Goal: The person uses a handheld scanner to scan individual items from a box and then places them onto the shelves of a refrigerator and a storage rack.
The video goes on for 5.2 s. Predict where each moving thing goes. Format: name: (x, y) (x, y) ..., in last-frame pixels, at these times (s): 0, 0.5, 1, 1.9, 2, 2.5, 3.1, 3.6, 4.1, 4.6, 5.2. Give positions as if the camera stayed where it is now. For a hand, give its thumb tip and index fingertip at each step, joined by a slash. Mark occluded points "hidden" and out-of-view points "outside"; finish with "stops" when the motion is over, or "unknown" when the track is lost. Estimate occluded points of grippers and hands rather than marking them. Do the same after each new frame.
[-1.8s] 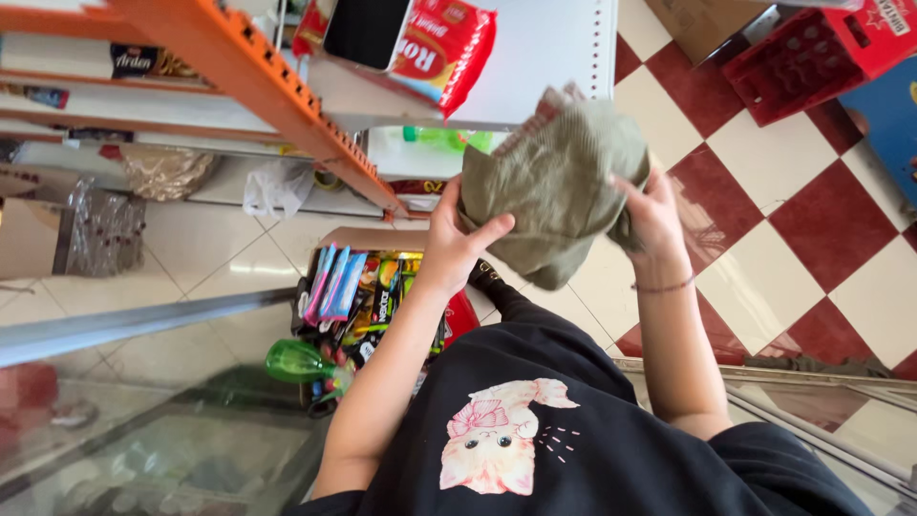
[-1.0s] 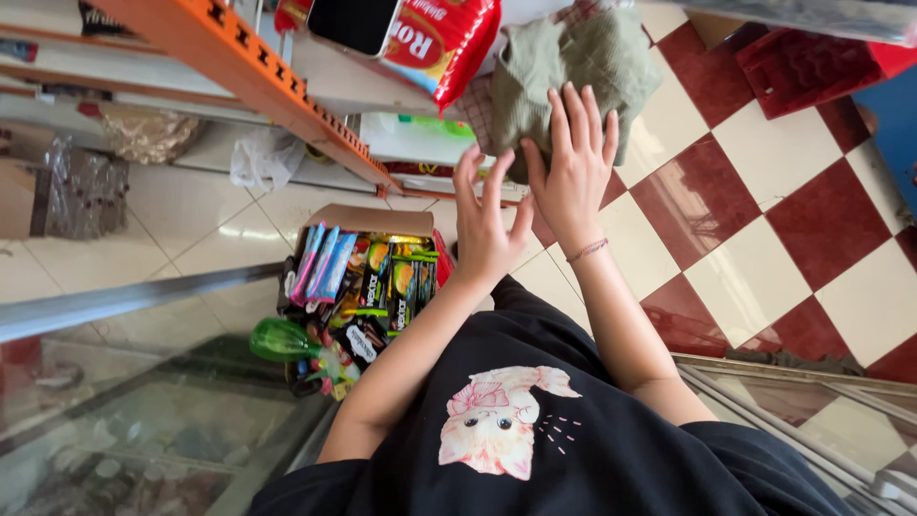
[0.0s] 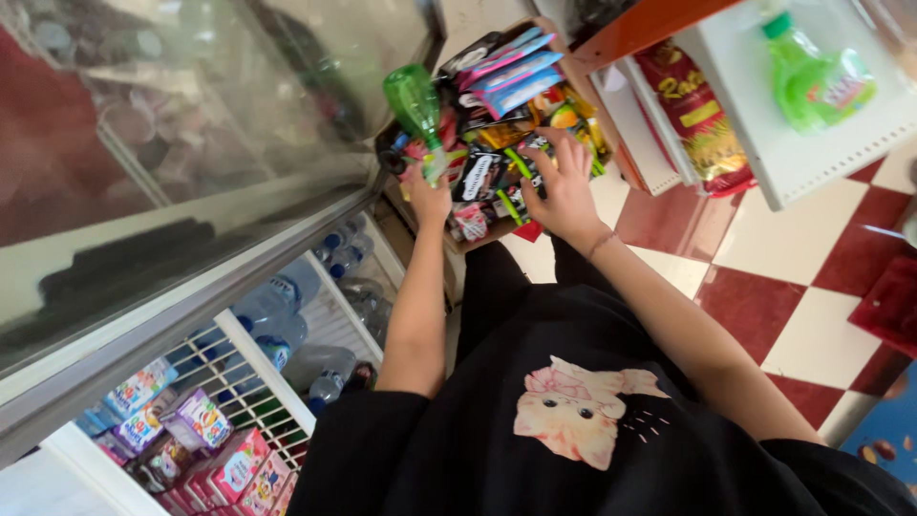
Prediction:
green trigger spray bottle: (415, 107) (430, 114) (609, 153) outside outside outside stops
black handheld barcode scanner: hidden (389, 161) (389, 161) (389, 161) (389, 161) (389, 161) (389, 161) (415, 145) (415, 192) (420, 275) (451, 280)
pink strawberry yogurt drink carton: (470, 221) (470, 221) (470, 221) (470, 221) (470, 221) (470, 221) (470, 221) (470, 221) (470, 221) (470, 221) (502, 221)
left hand: (446, 168)/(424, 153) (435, 176)/(427, 167) (495, 231)/(493, 213) (895, 383)/(899, 356) (911, 365)/(911, 339) (777, 312)/(800, 279) (478, 243)/(468, 230) (434, 160)/(398, 162) (431, 206)/(406, 192) (488, 257)/(477, 247) (506, 285)/(499, 278)
right hand: (526, 183)/(523, 150) (479, 166)/(494, 134) (527, 226)/(536, 203) (916, 384)/outside outside (910, 324)/outside (554, 222)/(553, 208) (506, 200)/(499, 188) (515, 166)/(508, 169) (490, 290)/(464, 260) (490, 232)/(516, 219)

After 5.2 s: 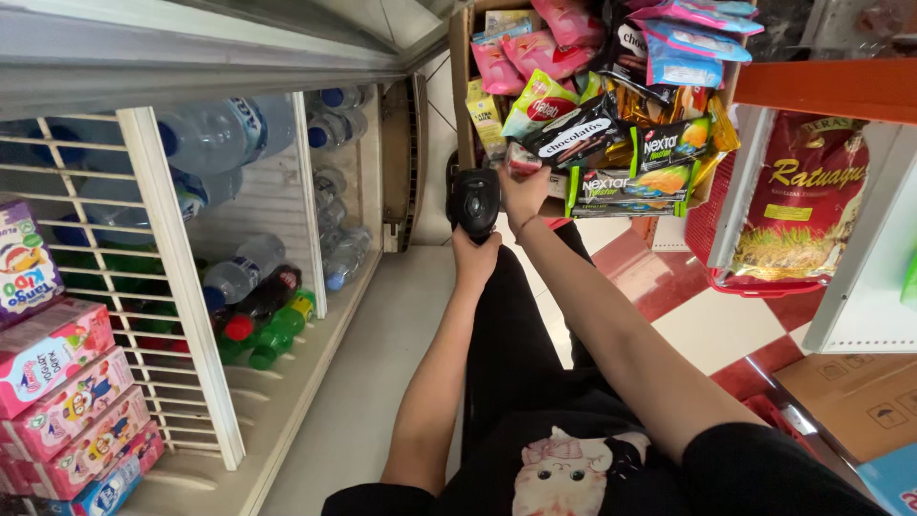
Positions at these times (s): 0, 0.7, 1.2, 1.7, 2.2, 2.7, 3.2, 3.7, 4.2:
black handheld barcode scanner: (476, 201) (480, 264) (701, 335) outside outside hidden hidden hidden hidden
pink strawberry yogurt drink carton: (521, 161) (575, 183) (721, 247) (708, 145) (735, 153) (687, 169) (88, 498) hidden hidden
left hand: (496, 233)/(491, 221) (499, 265)/(494, 244) (624, 280)/(633, 212) (687, 337)/(691, 242) (633, 371)/(618, 339) (583, 360)/(571, 332) outside unknown
right hand: (497, 164)/(530, 166) (602, 181)/(592, 144) (655, 278)/(733, 218) (720, 239)/(743, 111) (760, 178)/(805, 64) (721, 239)/(760, 73) unknown

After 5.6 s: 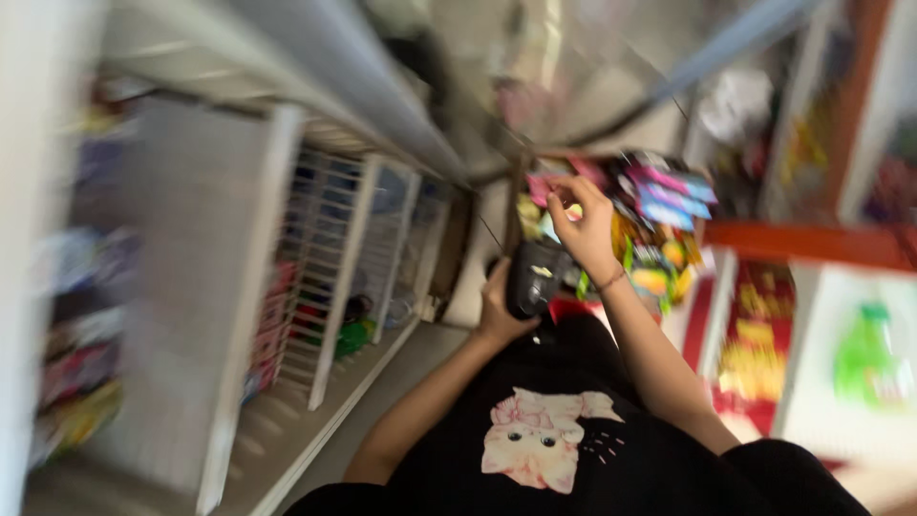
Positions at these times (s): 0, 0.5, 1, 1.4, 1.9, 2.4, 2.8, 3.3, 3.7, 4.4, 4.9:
black handheld barcode scanner: (534, 278) (543, 253) (564, 209) (557, 187) (545, 202) (536, 245) (530, 264) (547, 250) (576, 252) (613, 282) (609, 281)
pink strawberry yogurt drink carton: hidden hidden hidden hidden hidden hidden hidden (589, 231) (609, 258) (663, 235) (663, 241)
black Chocolatos packet: (536, 234) (536, 234) (603, 223) (613, 213) (648, 194) (644, 201) stops
light green Nabati wafer packet: (547, 192) (547, 192) (547, 192) (611, 175) (585, 173) stops
left hand: (540, 305)/(515, 260) (555, 267)/(549, 262) (575, 224)/(575, 223) (569, 208)/(562, 191) (558, 219)/(553, 210) (545, 262)/(545, 258) (540, 279)/(539, 281) (562, 271)/(560, 250) (585, 284)/(584, 259) (619, 307)/(615, 282) (614, 303)/(612, 277)
right hand: (552, 193)/(552, 183) (604, 255)/(606, 245) (578, 253)/(584, 237) (606, 238)/(610, 233) (659, 227)/(673, 221) (564, 247)/(558, 230) (574, 247)/(568, 239) (598, 242)/(613, 228) (618, 279)/(613, 258) (673, 238)/(671, 217) (664, 232)/(659, 223)

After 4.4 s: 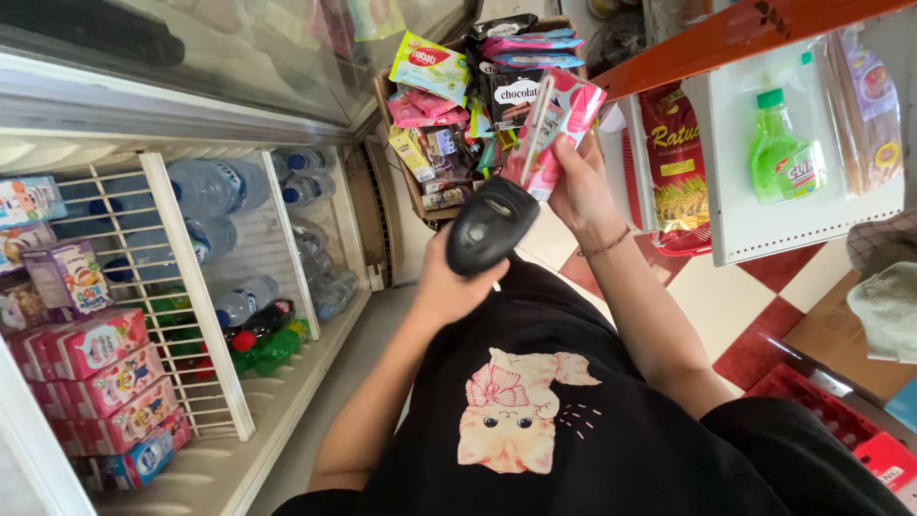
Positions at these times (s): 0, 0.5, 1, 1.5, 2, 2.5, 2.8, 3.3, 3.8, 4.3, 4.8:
black handheld barcode scanner: (490, 228) (483, 229) (376, 241) outside hidden hidden hidden hidden hidden outside (500, 264)
pink strawberry yogurt drink carton: (553, 133) (559, 142) (458, 177) outside hidden hidden hidden hidden hidden hidden hidden
left hand: (505, 262)/(494, 226) (498, 258)/(486, 221) (416, 285)/(400, 252) outside unknown
right hand: (562, 136)/(557, 104) (553, 129)/(546, 118) (459, 208)/(449, 144) outside unknown

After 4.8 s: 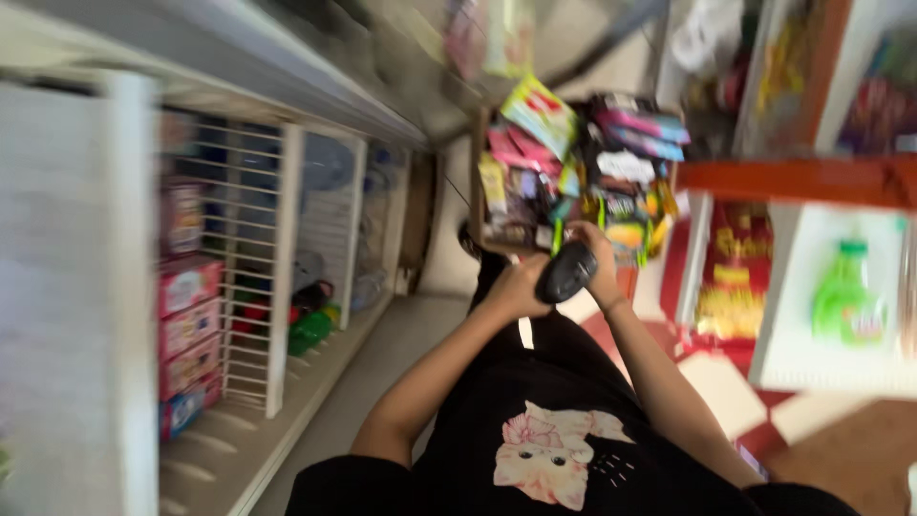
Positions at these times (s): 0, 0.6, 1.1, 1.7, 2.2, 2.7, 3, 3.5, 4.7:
black handheld barcode scanner: (566, 272) (535, 209) (522, 208) (539, 232) (621, 258) (627, 290) (624, 287) (587, 290) outside
blue blueberry yogurt drink carton: hidden hidden hidden (574, 218) (641, 215) (723, 214) (716, 216) (626, 228) hidden
left hand: (552, 307)/(556, 267) (549, 225)/(544, 222) (535, 222)/(535, 218) (548, 259)/(551, 229) (613, 293)/(616, 224) (633, 311)/(632, 285) (628, 308)/(627, 284) (586, 320)/(585, 281) outside
right hand: (574, 245)/(570, 228) (573, 225)/(569, 209) (545, 196)/(542, 179) (572, 267)/(584, 245) (633, 247)/(604, 230) (696, 227)/(686, 187) (707, 227)/(684, 203) (597, 256)/(620, 212) outside

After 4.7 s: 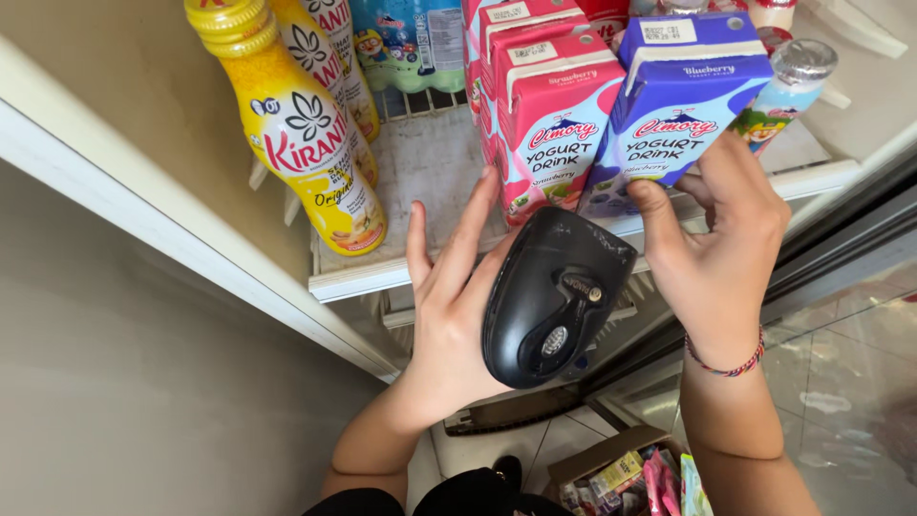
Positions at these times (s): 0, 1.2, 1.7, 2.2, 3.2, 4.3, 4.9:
black handheld barcode scanner: (553, 297) (555, 282) (545, 297) (530, 315) (538, 315) hidden hidden
small light blue foil-capped drink bottle: (781, 93) (781, 93) (798, 118) (836, 120) (867, 100) hidden hidden
small light blue foil-capped drink bottle: hidden (752, 110) (752, 110) (752, 110) (786, 113) hidden hidden
left hand: (569, 321)/(529, 229) (572, 287)/(535, 212) (559, 282)/(532, 229) (535, 284)/(510, 241) (540, 281)/(515, 231) outside/(652, 483) outside
right hand: (641, 181)/(667, 128) (632, 196)/(673, 147) (756, 160)/(817, 146) (791, 155)/(841, 141) (700, 164)/(792, 114) (698, 476)/(711, 474) outside

